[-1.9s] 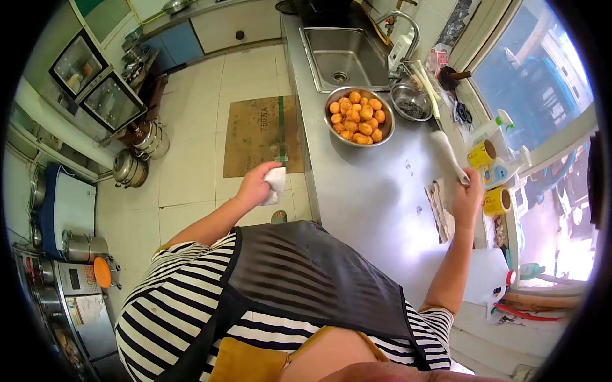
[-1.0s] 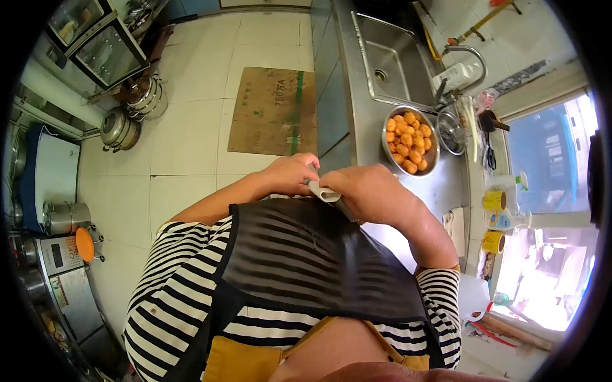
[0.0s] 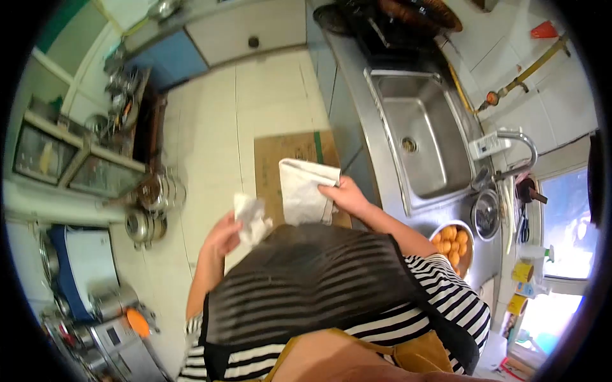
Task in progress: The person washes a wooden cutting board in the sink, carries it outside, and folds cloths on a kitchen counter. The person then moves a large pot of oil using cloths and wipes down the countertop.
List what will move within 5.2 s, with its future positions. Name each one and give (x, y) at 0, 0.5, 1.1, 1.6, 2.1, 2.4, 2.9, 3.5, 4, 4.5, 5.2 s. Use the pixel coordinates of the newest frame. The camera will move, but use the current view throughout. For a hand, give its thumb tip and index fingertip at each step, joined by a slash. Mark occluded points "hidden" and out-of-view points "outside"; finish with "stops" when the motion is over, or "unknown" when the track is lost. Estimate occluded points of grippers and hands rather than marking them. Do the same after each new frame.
small white cloth: (251, 219) (205, 158) (269, 13) outside outside outside outside outside (118, 33) (94, 57) (91, 50)
folded white cloth: (307, 190) (298, 75) (435, 69) (470, 41) (463, 31) (468, 30) outside outside outside outside (135, 0)
large yellow-brown oil pot: (421, 13) (421, 13) (421, 13) (411, 17) (414, 14) (415, 12) outside outside (155, 12) (124, 24) (115, 22)
left hand: (242, 223)/(251, 206) (198, 155)/(200, 155) (266, 9)/(268, 11) outside outside outside outside outside (119, 32)/(124, 32) (94, 57)/(98, 57) (91, 49)/(94, 51)
right hand: (320, 187)/(315, 181) (314, 71)/(310, 72) (450, 69)/(449, 70) (474, 38)/(472, 41) (462, 24)/(459, 29) (466, 25)/(463, 32) outside outside outside outside/(147, 2) (133, 1)/(135, 3)

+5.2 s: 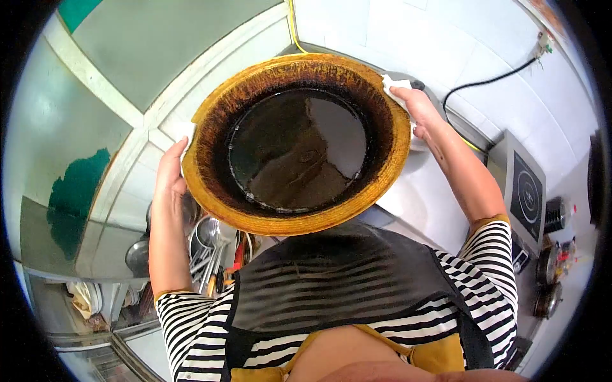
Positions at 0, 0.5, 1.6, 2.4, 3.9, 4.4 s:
small white cloth: (186, 133) (226, 53) (263, 42) (266, 49) (448, 237) (416, 306)
folded white cloth: (396, 90) (372, 37) (367, 39) (372, 45) (414, 268) (388, 306)
large yellow-brown oil pot: (296, 144) (292, 48) (296, 36) (305, 38) (400, 72) hidden
left hand: (184, 137)/(196, 137) (229, 54)/(234, 59) (264, 43)/(267, 48) (268, 51)/(270, 56) (447, 233)/(443, 242) (408, 291)/(430, 304)
right hand: (393, 88)/(386, 93) (370, 32)/(368, 39) (365, 40)/(364, 44) (368, 44)/(369, 49) (434, 243)/(448, 237) (408, 303)/(406, 297)

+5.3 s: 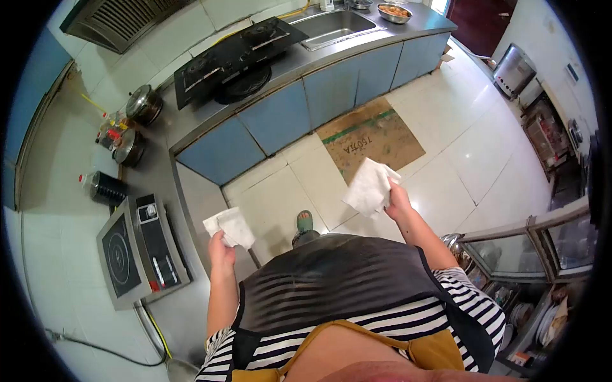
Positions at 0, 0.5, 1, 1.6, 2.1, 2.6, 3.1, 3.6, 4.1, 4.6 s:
small white cloth: (229, 227) (267, 140) (281, 91) (295, 78) (342, 65) (382, 51) (367, 42) (350, 31) (355, 31) (389, 43)
folded white cloth: (370, 186) hidden hidden hidden hidden hidden hidden hidden (441, 25) (418, 18)
left hand: (221, 230)/(222, 221) (253, 120)/(258, 120) (280, 67)/(281, 67) (312, 51)/(305, 53) (363, 46)/(352, 39) (397, 37)/(390, 29) (392, 28)/(384, 22) (371, 20)/(369, 14) (379, 18)/(374, 12) (402, 27)/(397, 27)
right hand: (388, 175)/(377, 177) (413, 222)/(414, 228) (427, 196)/(425, 201) (443, 137)/(440, 143) (451, 100)/(449, 108) (460, 103)/(459, 111) (472, 92)/(472, 100) (468, 68)/(468, 74) (446, 20)/(444, 24) (419, 8)/(417, 11)

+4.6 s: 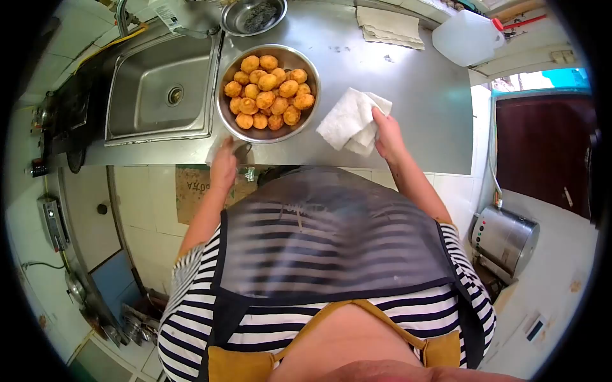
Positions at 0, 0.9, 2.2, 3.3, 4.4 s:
small white cloth: (221, 148) (253, 77) (311, 113) (403, 16) hidden
folded white cloth: (353, 120) (355, 94) (372, 113) (386, 11) hidden
steel bowl of fried balls: (268, 94) (312, 56) (317, 49) stops
left hand: (232, 152)/(233, 141) (223, 68)/(227, 75) (313, 113)/(326, 105) (270, 244)/(267, 241) (284, 306)/(282, 303)
right hand: (376, 107)/(367, 107) (362, 70)/(363, 73) (397, 124)/(385, 116) (429, 29)/(427, 28) (267, 208)/(270, 208)

